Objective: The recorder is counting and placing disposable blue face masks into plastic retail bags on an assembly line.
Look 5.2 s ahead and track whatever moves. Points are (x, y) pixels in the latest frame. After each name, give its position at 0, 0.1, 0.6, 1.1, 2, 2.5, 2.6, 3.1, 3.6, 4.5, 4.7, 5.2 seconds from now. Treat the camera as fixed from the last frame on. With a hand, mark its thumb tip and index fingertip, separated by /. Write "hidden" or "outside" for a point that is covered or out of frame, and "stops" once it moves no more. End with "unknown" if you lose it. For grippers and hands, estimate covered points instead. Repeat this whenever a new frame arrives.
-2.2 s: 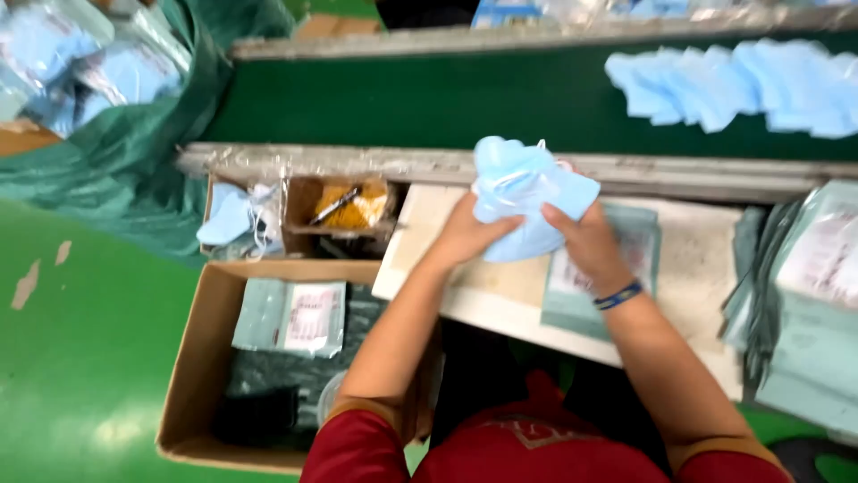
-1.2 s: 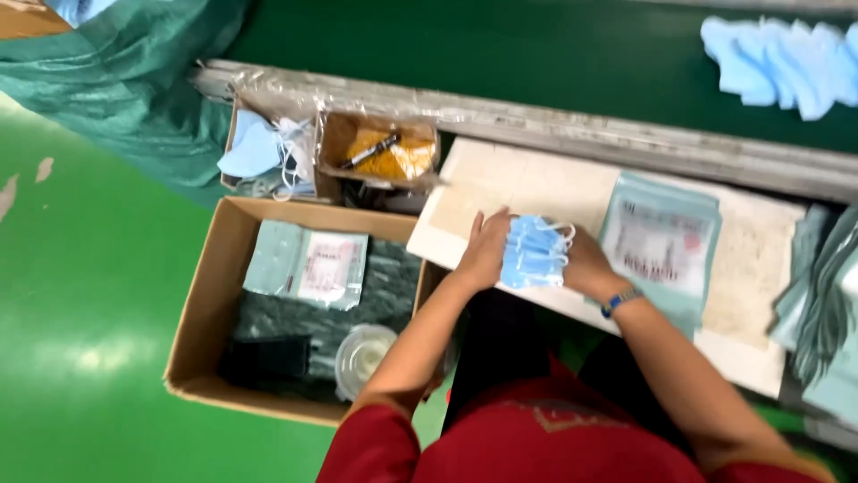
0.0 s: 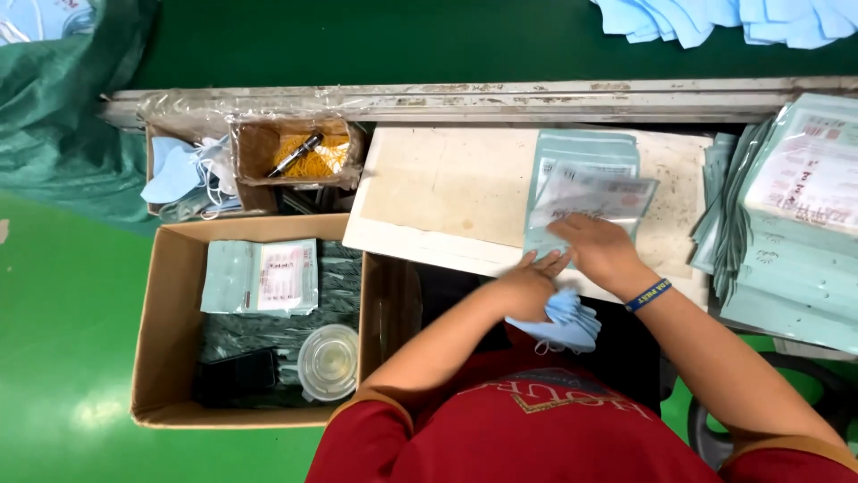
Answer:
stack of blue face masks: (560, 322) (562, 310) (528, 233) (575, 232) (572, 306) (582, 298) (583, 298) (587, 298) (580, 292) (490, 277) (176, 38) outside
printed plastic retail bag: (587, 212) (587, 215) (579, 209) (571, 239) (571, 295) (581, 290) (582, 291) (586, 293) (579, 287) (491, 272) (173, 40) outside
left hand: (544, 320)/(574, 284) (547, 313)/(544, 298) (521, 235)/(521, 221) (541, 243)/(560, 237) (556, 282)/(543, 249) (565, 269)/(558, 264) (563, 269)/(556, 268) (544, 275)/(538, 275) (557, 275)/(548, 251) (457, 219)/(469, 222) (117, 93)/(126, 100) (479, 109)/(481, 102)
right hand: (579, 241)/(563, 224) (578, 235)/(560, 223) (556, 229)/(558, 201) (535, 281)/(530, 240) (590, 271)/(583, 261) (601, 272)/(594, 260) (600, 272)/(593, 260) (626, 267)/(618, 255) (615, 266)/(609, 252) (646, 185)/(622, 200) (663, 177)/(647, 187) (696, 40)/(702, 32)

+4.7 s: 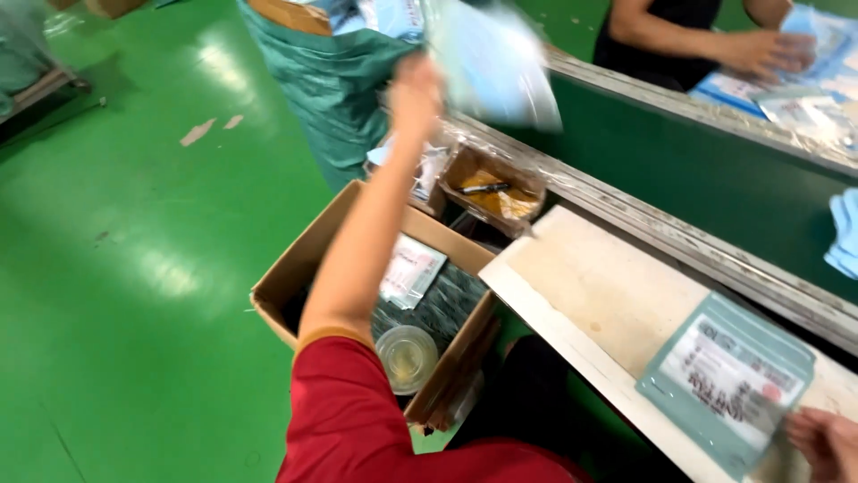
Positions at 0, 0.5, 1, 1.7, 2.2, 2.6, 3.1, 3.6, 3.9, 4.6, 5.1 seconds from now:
stack of blue face masks: (493, 64) outside hidden hidden hidden hidden hidden hidden hidden hidden hidden
printed plastic retail bag: (491, 64) outside hidden hidden hidden hidden hidden hidden hidden hidden hidden
stack of blue face masks: hidden outside outside (630, 313) (624, 314) (628, 326) (622, 323) (654, 362) (628, 380) (653, 474) (671, 387)
printed plastic retail bag: (727, 381) (727, 381) (727, 381) (727, 381) (727, 381) (727, 381) (727, 381) (727, 381) (727, 381) (750, 375) (735, 405)
left hand: (434, 77)/(432, 83) (691, 238)/(695, 234) outside (606, 317)/(638, 257) (602, 327)/(621, 298) (607, 325)/(625, 303) (604, 340)/(616, 304) (607, 380)/(617, 348) (610, 367)/(624, 331) (639, 476)/(654, 460) (653, 383)/(667, 371)
right hand: (837, 423)/(809, 420) outside outside (640, 344)/(664, 286) (630, 346)/(683, 290) (631, 349)/(689, 295) (612, 355)/(624, 333) (612, 410)/(623, 369) (716, 435)/(719, 423) (731, 425)/(732, 409) (742, 399)/(731, 382)

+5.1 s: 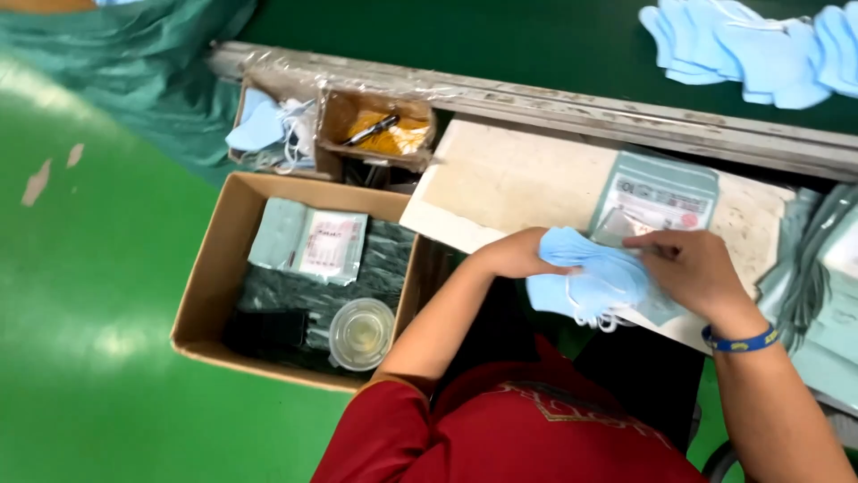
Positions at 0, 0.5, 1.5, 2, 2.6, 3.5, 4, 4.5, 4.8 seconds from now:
stack of blue face masks: (587, 275) (604, 237) (613, 336) (609, 340) (561, 312) outside stops
printed plastic retail bag: (643, 262) (648, 239) (616, 323) (605, 331) (564, 307) outside stops
stack of blue face masks: hidden hidden hidden hidden hidden (730, 14) (716, 20) (717, 15) (637, 106)
left hand: (574, 274)/(583, 256) (581, 259)/(597, 245) (599, 313)/(594, 305) (591, 312)/(586, 296) (532, 271)/(543, 266) (516, 208)/(512, 190) (600, 112)/(579, 72) (711, 30)/outside (615, 137)/(619, 94)
right hand: (648, 253)/(635, 241) (579, 278)/(587, 238) (623, 316)/(618, 307) (653, 307)/(649, 295) (686, 243)/(688, 239) (690, 113)/(726, 77) (681, 60)/(714, 40) (704, 55)/(714, 43) (655, 149)/(682, 84)

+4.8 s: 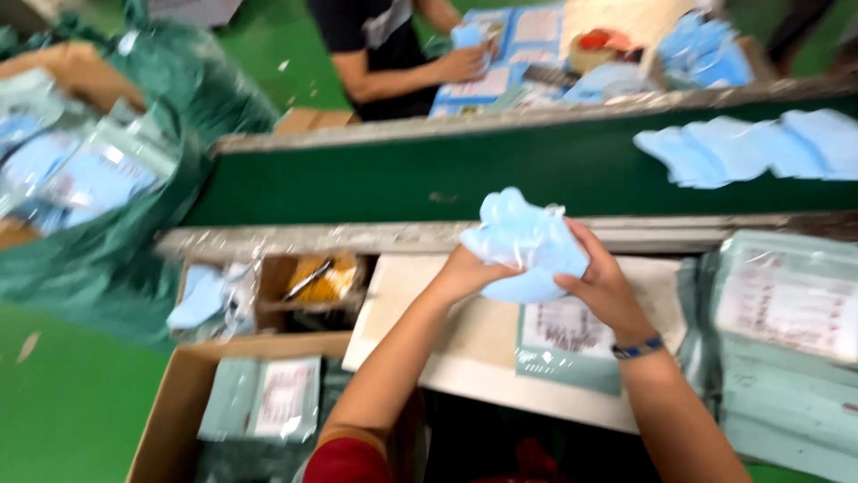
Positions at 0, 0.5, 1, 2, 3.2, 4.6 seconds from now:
stack of blue face masks: (527, 247) (457, 344) (472, 344) (559, 441) (523, 350) (558, 469)
printed plastic retail bag: (570, 338) (570, 338) (570, 338) (573, 313) (573, 330) (561, 451)
left hand: (520, 272)/(517, 234) (463, 366)/(443, 310) (461, 352)/(457, 321) (547, 439)/(558, 374) (527, 361)/(536, 347) (550, 435)/(543, 425)
right hand: (555, 277)/(562, 221) (473, 371)/(468, 317) (482, 370)/(480, 323) (579, 376)/(579, 370) (534, 381)/(533, 341) (594, 429)/(586, 412)

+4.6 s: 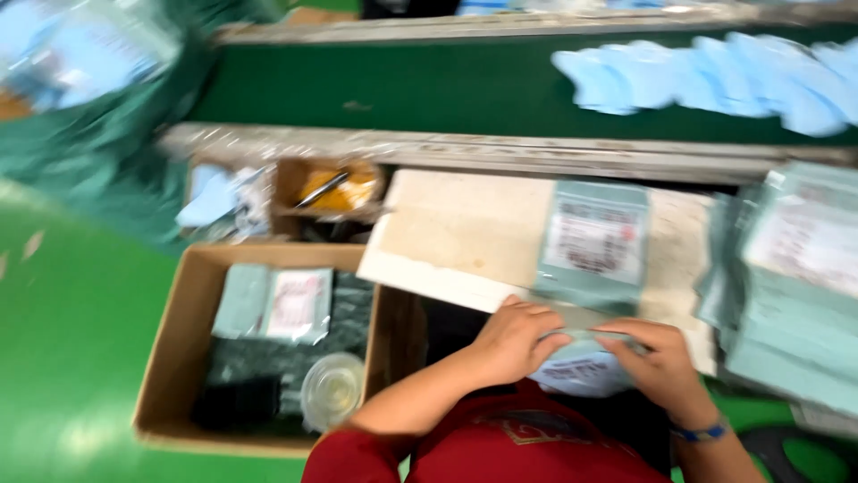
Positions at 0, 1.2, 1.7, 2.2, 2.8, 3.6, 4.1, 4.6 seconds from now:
stack of blue face masks: (583, 369) (534, 370) (504, 307) (62, 15) hidden hidden hidden hidden
printed plastic retail bag: (583, 356) (542, 352) (510, 306) (66, 11) hidden hidden hidden hidden
stack of blue face masks: (610, 76) (610, 76) (610, 76) (610, 76) (601, 62) (452, 276) (488, 212) (498, 246)
left hand: (567, 344)/(560, 336) (557, 329)/(536, 321) (471, 266)/(488, 257) (451, 136)/(450, 125) (597, 74)/(575, 47) (451, 283)/(448, 261) (496, 238)/(490, 217) (490, 266)/(489, 238)

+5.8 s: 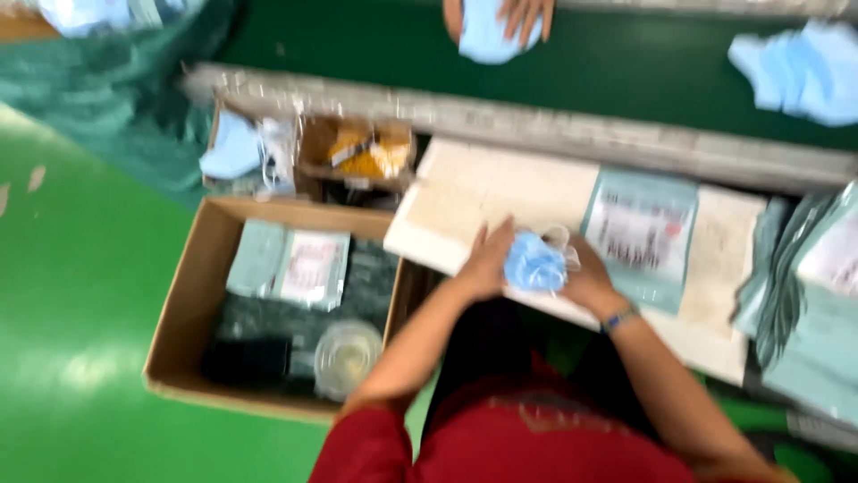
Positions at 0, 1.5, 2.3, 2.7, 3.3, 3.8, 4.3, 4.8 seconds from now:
stack of blue face masks: (535, 262) (608, 336) (642, 305) (620, 355) (621, 358) (624, 346) (407, 47) outside
printed plastic retail bag: (638, 236) (624, 294) (627, 310) (617, 344) (619, 350) (623, 341) (397, 44) outside
left hand: (523, 277)/(524, 233) (580, 330)/(592, 316) (590, 335)/(607, 312) (593, 312)/(588, 299) (594, 326)/(580, 318) (592, 317)/(573, 309) (320, 96)/(314, 81) (528, 96)/(510, 80)
right hand: (539, 280)/(543, 242) (632, 272)/(617, 270) (562, 365)/(556, 354) (621, 323)/(621, 317) (638, 328)/(636, 319) (639, 317)/(637, 314) (715, 178)/(715, 172) (667, 93)/(696, 86)

